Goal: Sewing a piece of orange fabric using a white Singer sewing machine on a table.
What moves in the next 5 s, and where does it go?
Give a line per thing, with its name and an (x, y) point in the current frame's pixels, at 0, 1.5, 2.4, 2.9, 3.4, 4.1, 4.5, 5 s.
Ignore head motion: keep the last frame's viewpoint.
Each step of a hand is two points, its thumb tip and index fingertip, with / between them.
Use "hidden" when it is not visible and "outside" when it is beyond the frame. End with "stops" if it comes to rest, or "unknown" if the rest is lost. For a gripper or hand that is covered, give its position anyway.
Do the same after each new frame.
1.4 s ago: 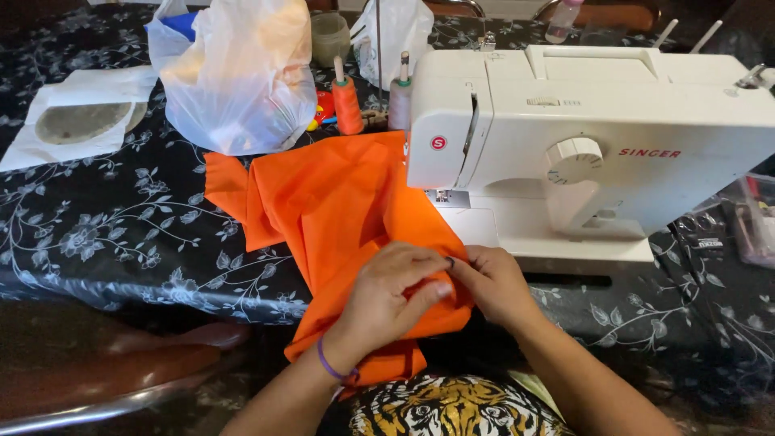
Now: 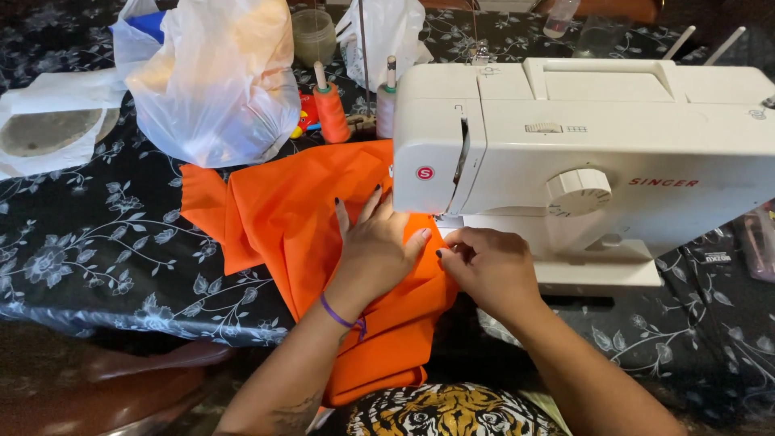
orange fabric: (339, 260) (350, 268) (357, 260) stops
left hand: (427, 229)/(410, 211) (427, 234)/(427, 229) (421, 224)/(405, 207) (420, 225)/(405, 206) (425, 225)/(406, 206) (424, 224)/(408, 204) (420, 218)/(410, 204) (419, 214)/(407, 213)
right hand: (445, 251)/(447, 247) (452, 256)/(450, 256) (460, 221)/(463, 239) (461, 216)/(465, 236) (436, 216)/(464, 231) (447, 208)/(460, 228) (453, 209)/(459, 224) (430, 205)/(457, 225)

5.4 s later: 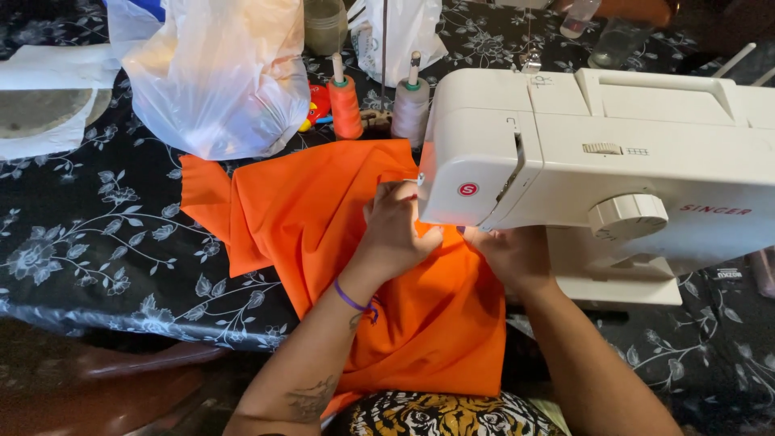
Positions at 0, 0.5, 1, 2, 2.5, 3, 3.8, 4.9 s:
left hand: (439, 232)/(420, 221) (440, 238)/(418, 239) (440, 229)/(415, 228) (416, 227)/(409, 215) (430, 226)/(408, 194) (455, 257)/(427, 235) (452, 263)/(433, 233) (442, 261)/(416, 238)
right hand: (456, 209)/(474, 230) (456, 232)/(467, 237) (483, 236)/(478, 248) (467, 217)/(473, 241) (460, 227)/(469, 224) (481, 219)/(480, 237) (476, 215)/(475, 233) (478, 227)/(481, 247)

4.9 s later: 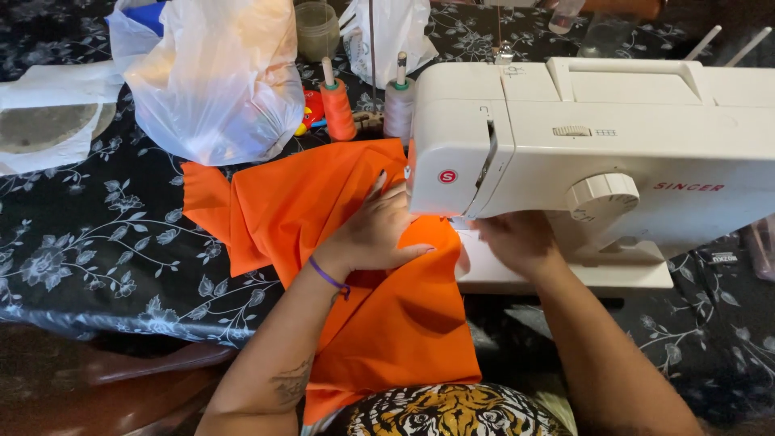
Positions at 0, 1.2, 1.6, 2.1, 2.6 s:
right hand: (469, 217)/(473, 238) (464, 224)/(468, 246) (460, 216)/(468, 240) (501, 179)/(495, 195) (487, 186)/(480, 205)

